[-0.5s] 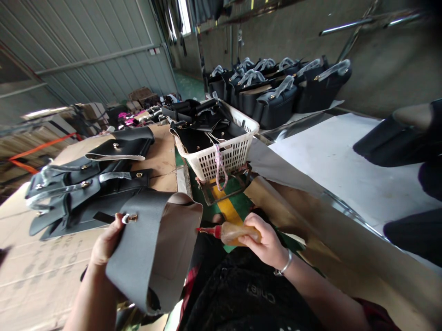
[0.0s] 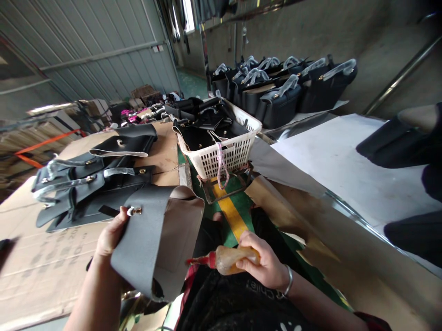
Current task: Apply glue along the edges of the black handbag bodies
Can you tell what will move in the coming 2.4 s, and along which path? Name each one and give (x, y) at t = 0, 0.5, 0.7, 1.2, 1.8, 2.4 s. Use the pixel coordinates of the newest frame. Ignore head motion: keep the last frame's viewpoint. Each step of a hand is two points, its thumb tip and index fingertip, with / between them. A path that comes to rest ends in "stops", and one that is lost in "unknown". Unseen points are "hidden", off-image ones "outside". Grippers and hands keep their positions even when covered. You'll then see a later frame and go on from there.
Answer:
glue squeeze bottle with red nozzle: (231, 259) (239, 219) (238, 221) (240, 235) (234, 249) (236, 250)
right hand: (237, 258)/(242, 255) (246, 222)/(249, 219) (242, 222)/(246, 220) (245, 235)/(247, 228) (239, 247)/(242, 243) (240, 251)/(245, 249)

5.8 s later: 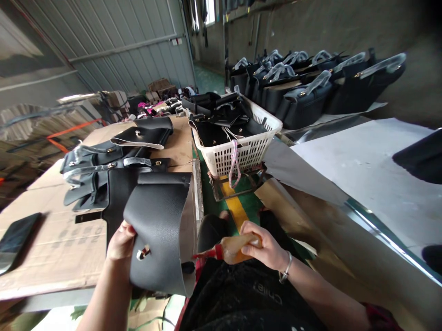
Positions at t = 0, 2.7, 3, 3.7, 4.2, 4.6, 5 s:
black leather handbag body: (157, 232) (167, 203) (170, 205) (171, 207) (171, 203) (170, 206) (171, 214)
glue squeeze bottle with red nozzle: (235, 248) (245, 239) (244, 229) (249, 230) (241, 232) (242, 224) (248, 239)
left hand: (133, 229)/(132, 219) (158, 215)/(155, 213) (154, 213)/(156, 211) (158, 219)/(158, 214) (159, 216)/(158, 216) (165, 223)/(159, 222) (162, 228)/(156, 233)
right hand: (240, 247)/(246, 243) (251, 238)/(257, 238) (250, 231)/(257, 233) (254, 232)/(260, 232) (247, 232)/(252, 229) (247, 225)/(252, 223) (254, 239)/(258, 235)

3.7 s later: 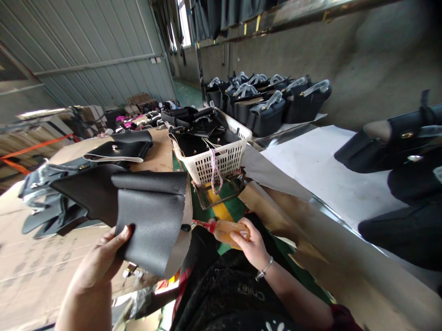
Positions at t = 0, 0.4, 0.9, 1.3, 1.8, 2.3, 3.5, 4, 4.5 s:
black leather handbag body: (148, 219) (149, 215) (147, 218) (149, 226) (151, 232) (150, 232) (149, 236) (146, 225) (156, 232)
glue squeeze bottle with red nozzle: (228, 232) (221, 235) (221, 227) (227, 241) (232, 229) (232, 229) (229, 248) (226, 253) (202, 277)
left hand: (135, 231)/(136, 227) (136, 228)/(136, 230) (141, 234)/(136, 235) (139, 240)/(133, 247) (142, 243)/(142, 244) (140, 246)/(136, 246) (136, 247)/(133, 242) (129, 251)/(135, 244) (131, 274)/(131, 254)
right hand: (232, 233)/(237, 232) (226, 234)/(231, 231) (225, 227)/(230, 225) (232, 240)/(236, 236) (235, 229)/(242, 229) (236, 229)/(241, 227) (232, 244)/(234, 239) (235, 242)/(218, 229) (216, 268)/(200, 225)

